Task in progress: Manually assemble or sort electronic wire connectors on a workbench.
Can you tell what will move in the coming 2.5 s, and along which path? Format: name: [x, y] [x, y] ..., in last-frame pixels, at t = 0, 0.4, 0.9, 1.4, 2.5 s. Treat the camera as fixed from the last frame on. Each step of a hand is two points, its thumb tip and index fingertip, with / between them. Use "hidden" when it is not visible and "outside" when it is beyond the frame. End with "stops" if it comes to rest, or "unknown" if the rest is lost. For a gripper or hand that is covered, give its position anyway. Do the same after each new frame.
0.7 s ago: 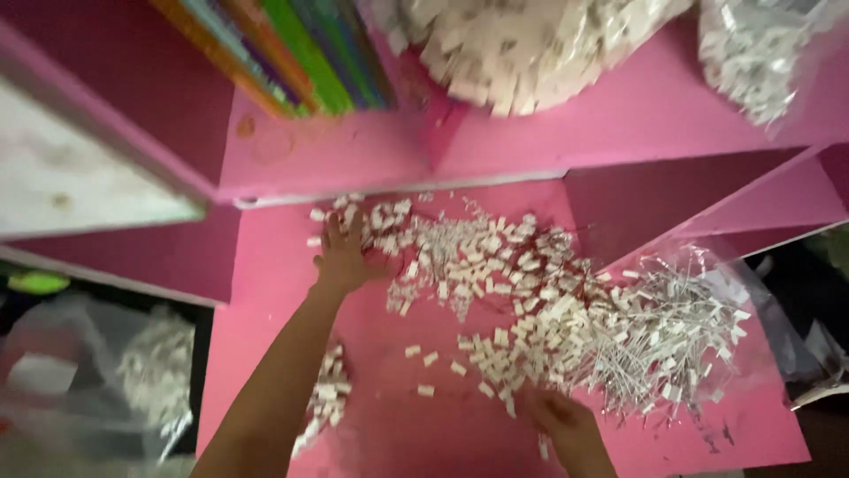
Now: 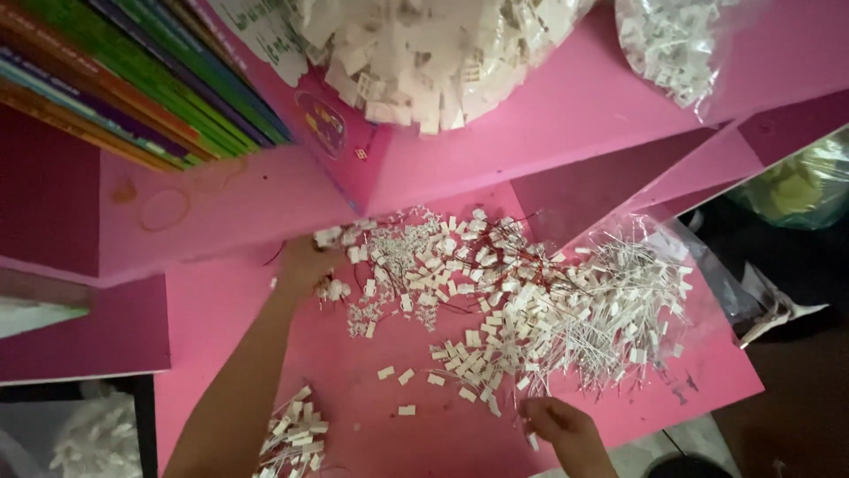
bunch of white connectors with red wires: [329, 266] [470, 289] [487, 301] stops
white connector with red wire: [532, 438] [527, 439] [476, 420] stops
left hand: [342, 263]/[333, 260] [481, 318]/[470, 295] [410, 301]/[398, 293] [441, 373]/[434, 345] [515, 382]/[516, 336]
right hand: [535, 410]/[526, 405] [539, 383]/[530, 383] [509, 398]/[509, 383] [503, 370]/[497, 345] [531, 317]/[533, 301]

